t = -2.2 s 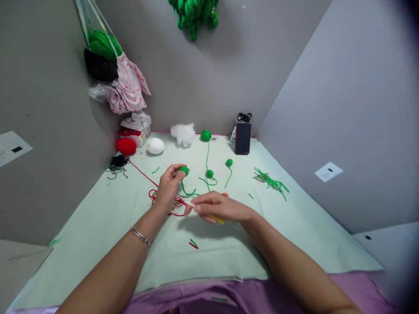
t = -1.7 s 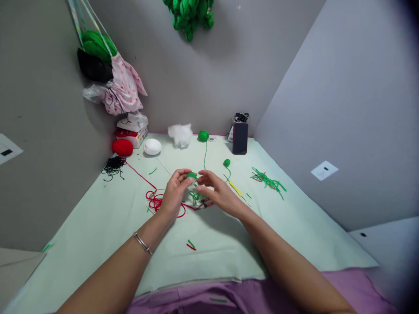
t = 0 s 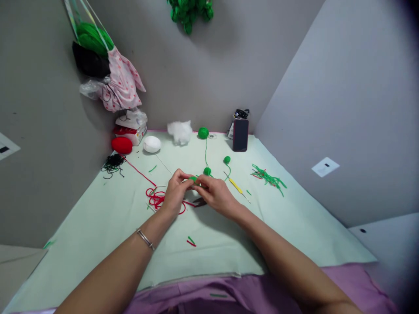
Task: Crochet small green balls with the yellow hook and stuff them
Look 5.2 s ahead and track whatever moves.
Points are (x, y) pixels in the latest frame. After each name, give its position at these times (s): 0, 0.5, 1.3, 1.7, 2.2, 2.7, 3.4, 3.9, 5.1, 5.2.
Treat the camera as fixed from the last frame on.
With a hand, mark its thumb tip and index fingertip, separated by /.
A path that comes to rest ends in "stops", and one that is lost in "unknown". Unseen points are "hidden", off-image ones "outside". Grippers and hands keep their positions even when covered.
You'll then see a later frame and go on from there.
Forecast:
small green crochet ball: (194, 179) (202, 184) (195, 179) (195, 180) (201, 180) (193, 180) (196, 177) (194, 181) (192, 177) (192, 175)
left hand: (193, 172)/(194, 170) (205, 178)/(196, 181) (194, 174)/(196, 172) (195, 175)/(196, 172) (200, 178)/(201, 178) (195, 175)/(195, 169) (198, 177)/(196, 173) (194, 173)/(195, 172) (198, 175)/(192, 174) (198, 175)/(193, 173)
right hand: (195, 187)/(199, 192) (203, 177)/(209, 184) (204, 176)/(209, 182) (198, 184)/(201, 184) (198, 180)/(207, 188) (195, 185)/(200, 192) (197, 181)/(201, 190) (193, 186)/(201, 192) (202, 173)/(206, 181) (200, 173)/(204, 177)

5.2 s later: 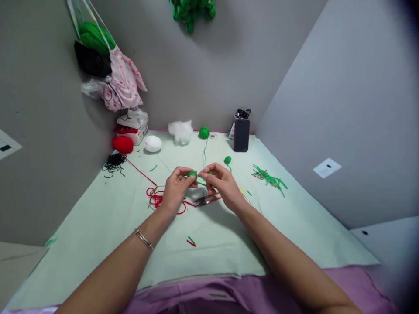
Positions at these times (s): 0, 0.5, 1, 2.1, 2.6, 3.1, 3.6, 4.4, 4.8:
small green crochet ball: (192, 175) (197, 176) (191, 180) (171, 165) (187, 177) (192, 179) (193, 179) stops
left hand: (198, 175)/(193, 172) (200, 177)/(199, 172) (193, 173)/(193, 169) (170, 159)/(171, 157) (193, 174)/(187, 173) (198, 178)/(193, 178) (199, 177)/(199, 177) stops
right hand: (201, 173)/(204, 176) (198, 177)/(203, 190) (195, 187)/(192, 193) (249, 146)/(242, 152) (196, 182)/(195, 168) (201, 175)/(202, 180) (199, 180)/(200, 177) (198, 183)/(205, 188) (197, 182)/(202, 190)

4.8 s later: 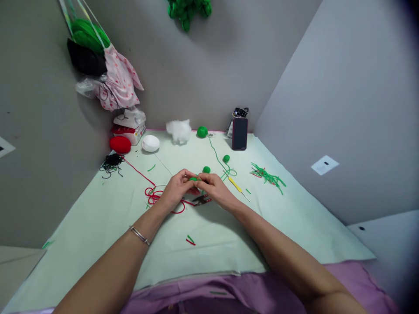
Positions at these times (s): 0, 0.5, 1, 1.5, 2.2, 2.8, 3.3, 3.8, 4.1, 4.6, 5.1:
small green crochet ball: (194, 180) (194, 183) (191, 181) (175, 169) (176, 171) (189, 178) (193, 182) (198, 183) (201, 190) (169, 164) (192, 178)
yellow crochet hook: (235, 184) (235, 184) (235, 184) (235, 184) (235, 184) (236, 174) (220, 178) (226, 176) (220, 175) (209, 177) (233, 163)
left hand: (199, 178)/(197, 177) (198, 176)/(199, 177) (196, 176)/(197, 174) (178, 164)/(179, 161) (180, 164)/(181, 162) (193, 175)/(192, 174) (197, 178)/(195, 177) (203, 181)/(200, 181) (206, 186)/(205, 186) (171, 162)/(168, 161) (194, 174)/(192, 176)
right hand: (196, 182)/(201, 189) (196, 182)/(206, 186) (194, 187)/(198, 193) (203, 176)/(204, 182) (221, 173)/(217, 178) (243, 176)/(241, 182) (217, 176)/(221, 180) (222, 170)/(222, 177) (216, 172)/(218, 179) (213, 186)/(212, 185) (232, 156)/(224, 169)

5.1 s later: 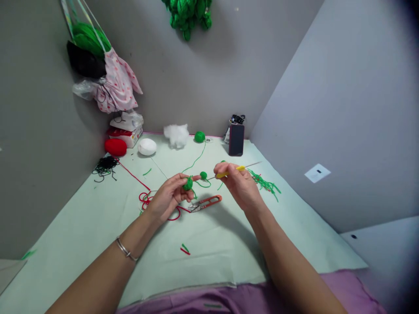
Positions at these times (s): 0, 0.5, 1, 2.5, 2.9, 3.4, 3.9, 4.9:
small green crochet ball: (188, 184) (191, 189) (195, 191) (219, 203) (211, 214) (207, 211) (197, 215) (200, 224)
yellow crochet hook: (230, 172) (228, 174) (215, 186) (242, 201) (236, 216) (230, 220) (220, 222) (233, 212)
left hand: (190, 180)/(188, 181) (194, 183)/(190, 186) (197, 184)/(197, 185) (183, 196)/(184, 188) (132, 163)/(175, 170) (193, 213)/(197, 206) (195, 217)/(193, 187) (205, 230)/(184, 182)
right hand: (229, 163)/(220, 176) (220, 171)/(215, 176) (201, 185)/(194, 184) (223, 200)/(220, 194) (215, 214)/(213, 206) (208, 211)/(210, 202) (199, 216)/(203, 205) (220, 211)/(211, 215)

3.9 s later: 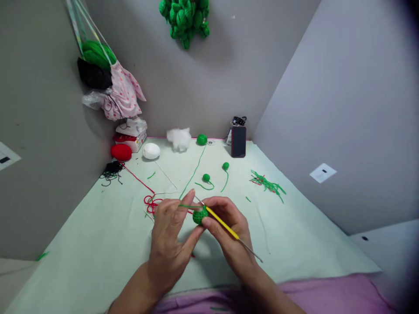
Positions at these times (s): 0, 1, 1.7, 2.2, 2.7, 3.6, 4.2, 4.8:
small green crochet ball: (200, 216) (203, 226) (201, 228) (201, 231) (200, 224) (199, 232) (204, 226) (205, 232)
yellow crochet hook: (223, 223) (235, 214) (235, 208) (241, 211) (226, 269) (251, 218) (248, 225) (244, 218)
left hand: (198, 218)/(195, 189) (209, 232)/(187, 184) (205, 232)/(193, 188) (205, 237)/(199, 194) (202, 227)/(192, 196) (201, 237)/(198, 197) (203, 222)/(207, 203) (213, 242)/(208, 208)
right hand: (202, 218)/(206, 207) (222, 212)/(213, 216) (223, 208)/(213, 212) (224, 216)/(212, 223) (213, 236)/(199, 233) (230, 220)/(222, 223) (224, 219)/(216, 218) (222, 220)/(215, 221)

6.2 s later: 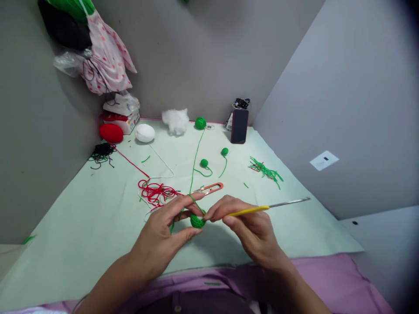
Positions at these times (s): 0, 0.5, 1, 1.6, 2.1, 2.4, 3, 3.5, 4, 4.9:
yellow crochet hook: (248, 211) (248, 211) (243, 230) (240, 225) (246, 275) (227, 273) (259, 229) (244, 218) (246, 219) (241, 223)
left hand: (205, 225)/(206, 197) (200, 225)/(209, 201) (198, 223)/(205, 212) (202, 222)/(204, 197) (206, 218)/(201, 193) (209, 225)/(205, 196) (202, 230)/(204, 193) (207, 224)/(209, 195) (198, 210)/(209, 200) (206, 224)/(203, 189)
right hand: (222, 216)/(211, 221) (222, 216)/(211, 221) (215, 226)/(205, 231) (217, 220)/(206, 225) (213, 229)/(201, 231) (208, 232)/(197, 239) (227, 225)/(217, 224) (216, 213)/(208, 212) (218, 216)/(208, 216) (208, 221)/(197, 220)

